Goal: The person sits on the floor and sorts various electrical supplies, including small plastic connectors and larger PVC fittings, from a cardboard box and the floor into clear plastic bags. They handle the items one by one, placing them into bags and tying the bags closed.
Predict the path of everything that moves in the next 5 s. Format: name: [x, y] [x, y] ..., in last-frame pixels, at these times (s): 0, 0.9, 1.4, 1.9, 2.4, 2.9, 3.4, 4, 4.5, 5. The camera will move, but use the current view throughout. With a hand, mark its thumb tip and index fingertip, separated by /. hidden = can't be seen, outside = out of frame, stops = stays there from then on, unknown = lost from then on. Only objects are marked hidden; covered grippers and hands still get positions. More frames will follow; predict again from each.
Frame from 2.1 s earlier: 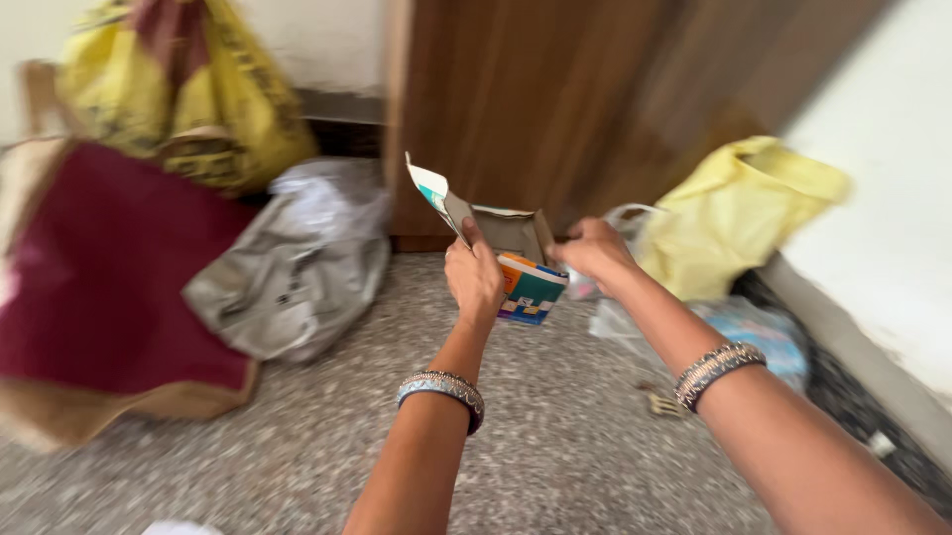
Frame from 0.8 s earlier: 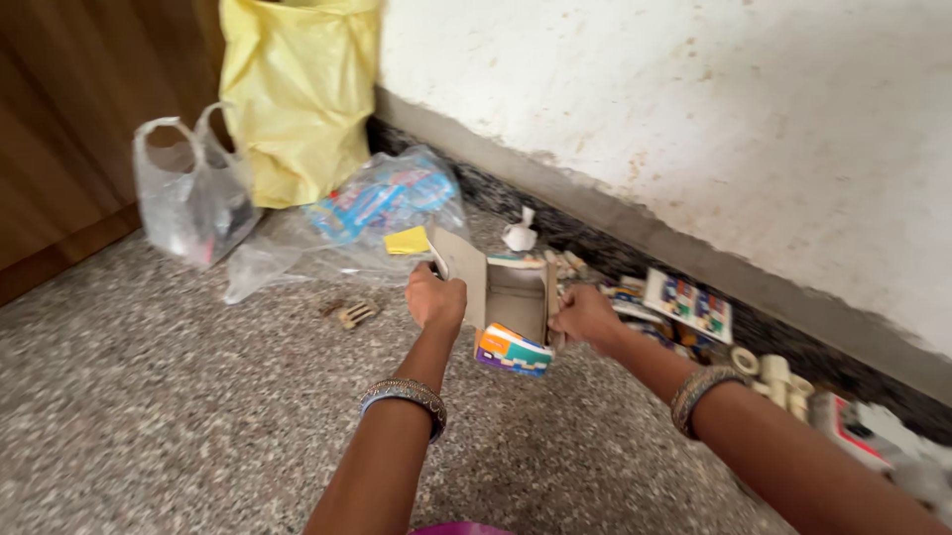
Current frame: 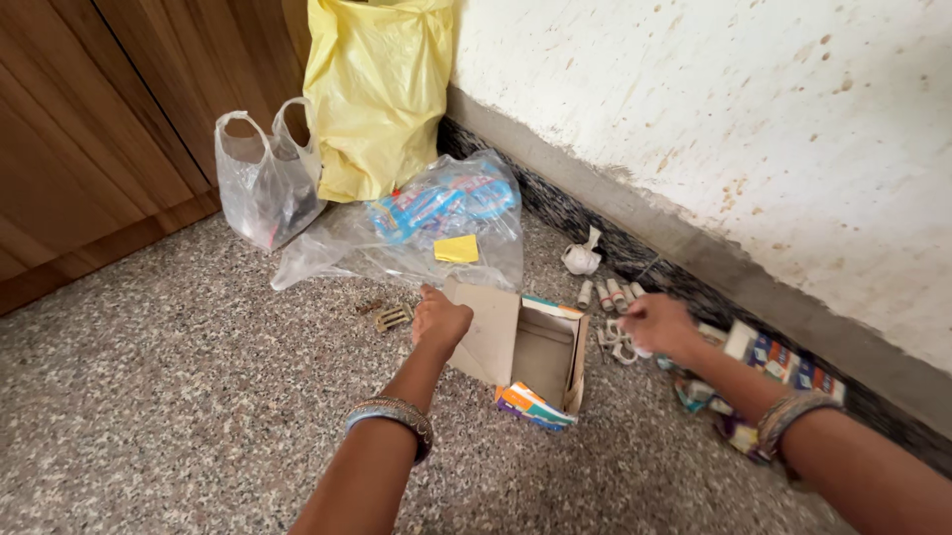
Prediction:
white pipe fitting with red stripe: hidden [623, 275] [563, 323] [556, 387] stops
pipe fitting with brass end: hidden hidden hidden [648, 297] [647, 293] [646, 289] [645, 275] [551, 332] [531, 365] [531, 365]
right hand: [618, 324]/[625, 324] [619, 288]/[621, 272] [573, 331]/[570, 315] [551, 338]/[546, 325] [645, 307]/[641, 303] [643, 299]/[660, 288] [643, 286]/[658, 290] [566, 335]/[567, 325] [608, 286]/[607, 280] [591, 305]/[586, 287]

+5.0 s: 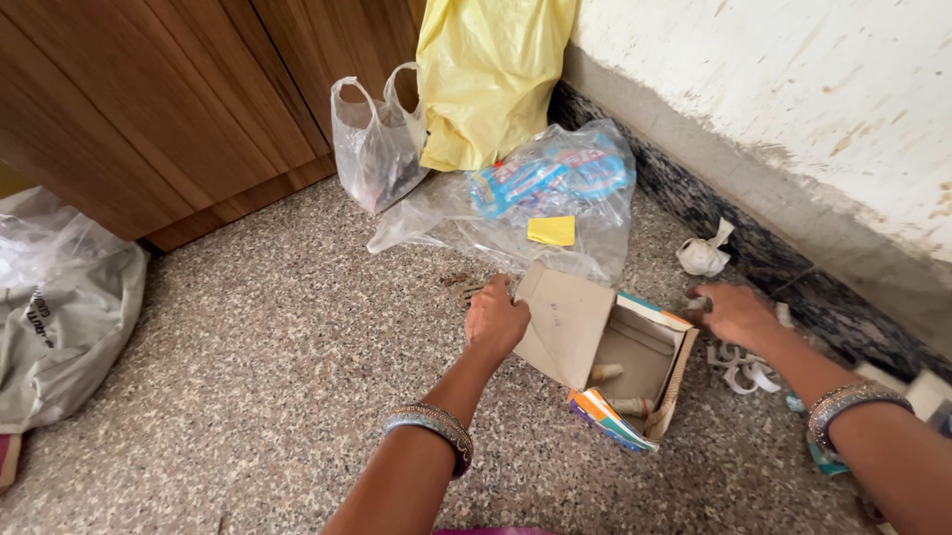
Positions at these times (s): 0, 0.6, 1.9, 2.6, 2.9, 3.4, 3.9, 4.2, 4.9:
white PVC pipe fitting: [698, 303] [729, 263] [642, 349] stops
white PVC pipe fitting: [721, 310] [721, 310] hidden [723, 301] [717, 313] [709, 262] [633, 353] [635, 365] [638, 391]
left hand: [519, 304]/[504, 278] [526, 305]/[512, 283] [531, 308]/[518, 282] [531, 296]/[518, 278] [530, 299]/[515, 279] [541, 299]/[522, 281] [557, 302]/[533, 273] [552, 302]/[530, 275] [538, 301]/[523, 281]
right hand: [696, 317]/[693, 294] [716, 276]/[730, 259] [684, 293]/[696, 286] [716, 318]/[743, 308] [716, 326]/[737, 317] [694, 282]/[713, 265] [641, 376]/[653, 357] [634, 384]/[639, 362] [780, 328]/[784, 324]

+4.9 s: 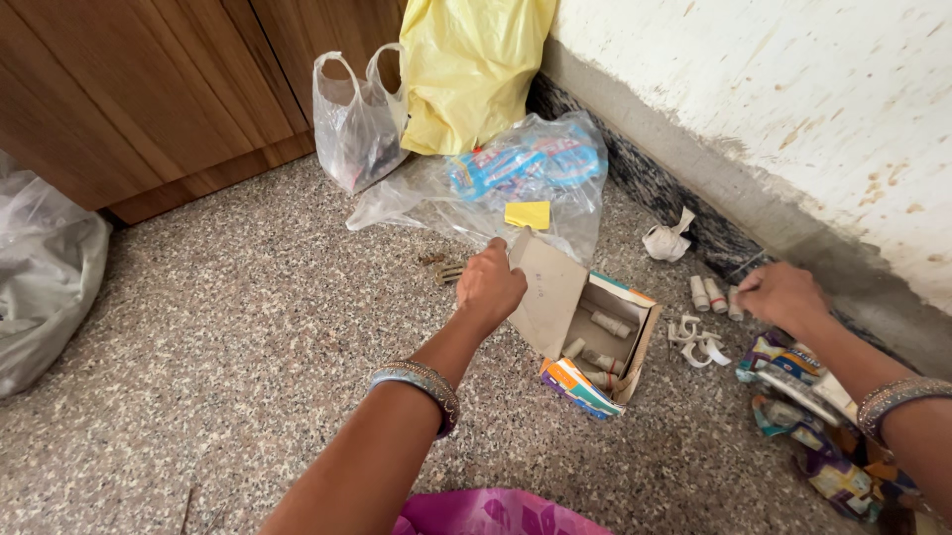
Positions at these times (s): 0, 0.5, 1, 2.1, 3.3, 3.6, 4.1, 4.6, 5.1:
white PVC pipe fitting: [735, 303] [736, 299] [750, 269] [605, 324] [607, 342] stops
white PVC pipe fitting: [699, 293] [699, 293] [699, 293] [699, 293] [663, 278] [684, 250] [605, 306] [582, 303] [582, 303]
left hand: [514, 273]/[499, 254] [506, 275]/[495, 255] [516, 272]/[500, 250] [537, 280]/[514, 251] [508, 281]/[495, 259] [513, 278]/[498, 257] [526, 279]/[514, 250] [537, 278]/[515, 248] [525, 273]/[507, 250]
right hand: [734, 303]/[737, 300] [739, 317]/[728, 295] [736, 280]/[747, 269] [602, 337]/[603, 322] [660, 294]/[656, 275] [672, 263]/[683, 251] [609, 307]/[610, 295] [645, 277]/[645, 268] [705, 311]/[703, 292]

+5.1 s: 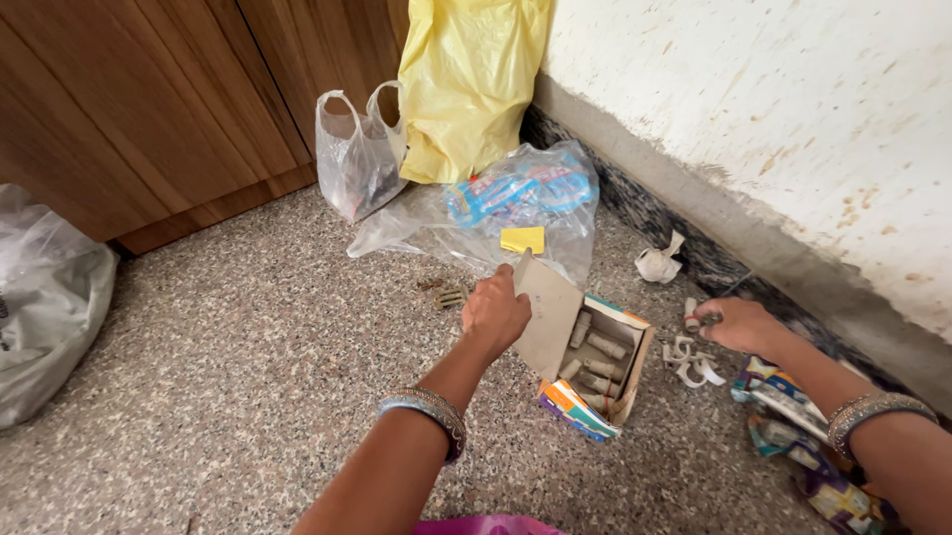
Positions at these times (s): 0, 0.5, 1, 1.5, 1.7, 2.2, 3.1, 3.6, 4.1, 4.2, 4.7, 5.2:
white PVC pipe fitting: [692, 314] [696, 310] [676, 271] [604, 338] [583, 348] stops
white plastic pipe clip: [672, 355] [672, 355] [672, 355] [672, 355] [672, 355] [672, 355] [682, 324] [615, 330] [593, 375] stops
right hand: [702, 334]/[699, 315] [689, 334]/[686, 316] [667, 286]/[665, 275] [595, 349]/[596, 342] [601, 328]/[599, 318] [691, 332]/[689, 332] [709, 329]/[692, 325] [638, 332]/[626, 328] [615, 348]/[602, 349] [622, 331]/[614, 330] [701, 332]/[693, 327] [693, 349]/[696, 338]

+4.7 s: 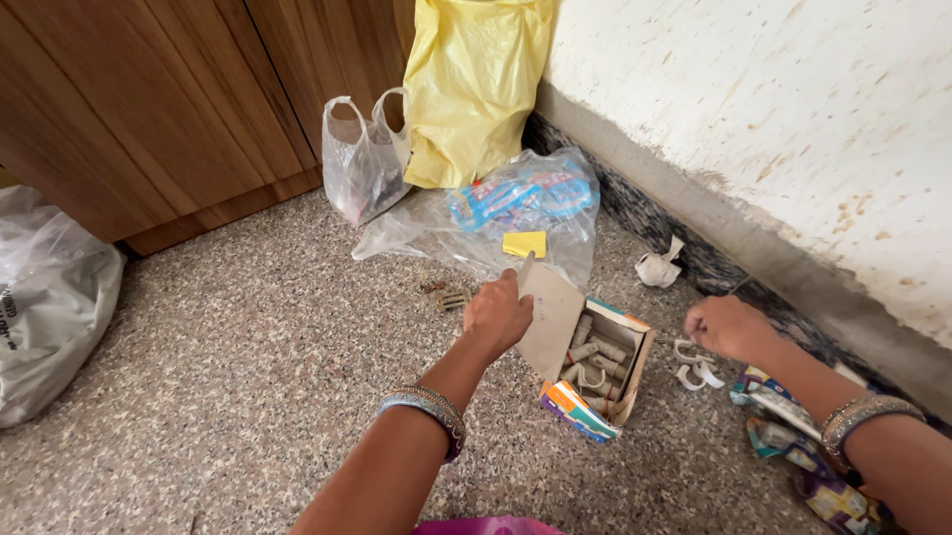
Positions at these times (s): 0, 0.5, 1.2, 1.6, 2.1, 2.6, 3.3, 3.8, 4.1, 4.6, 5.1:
white plastic pipe clip: [686, 351] [686, 349] [631, 315] [599, 362] [600, 377] [600, 377] [600, 377] hidden hidden hidden hidden
white plastic pipe clip: [690, 379] [690, 379] [690, 379] [690, 379] [690, 379] [688, 384] [675, 349] [615, 334] [592, 359] [605, 365] [605, 365]
right hand: [698, 338]/[690, 333] [690, 355]/[693, 344] [640, 322]/[640, 318] [610, 367]/[611, 366] [647, 328]/[645, 330] [707, 389]/[700, 386] [681, 370]/[684, 367] [624, 343]/[627, 338] [606, 364]/[601, 356] [656, 327]/[657, 324] [714, 400]/[704, 385]

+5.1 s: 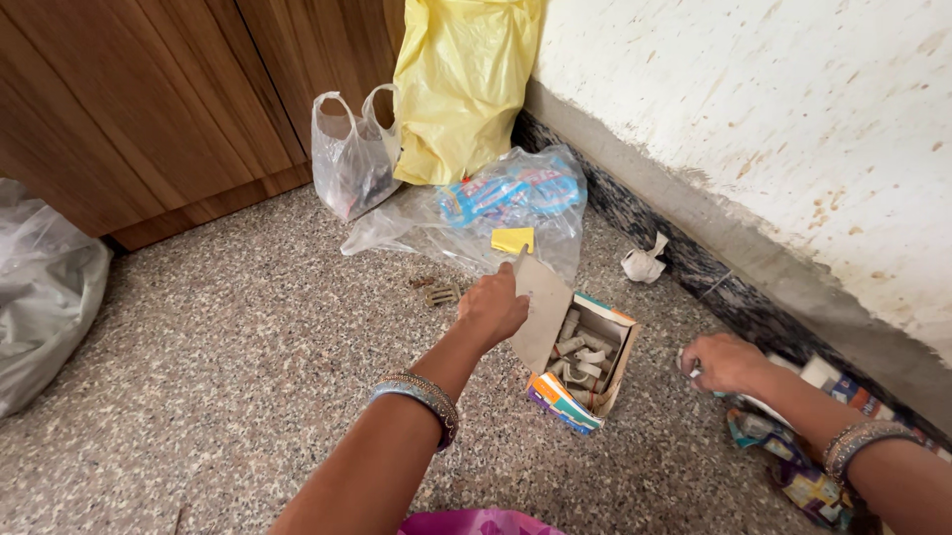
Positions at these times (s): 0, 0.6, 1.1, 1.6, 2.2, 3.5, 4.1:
white plastic pipe clip: [695, 370] [702, 337] [612, 321] [601, 345] [603, 349] hidden hidden
white plastic pipe clip: [683, 360] [683, 360] [683, 360] [684, 360] [685, 360] [602, 339] [592, 334]
right hand: [696, 389]/[687, 375] [704, 348]/[696, 350] [616, 328]/[606, 328] [606, 348]/[599, 346] [690, 364]/[682, 357] [605, 347]/[597, 339] [596, 345]/[583, 338]

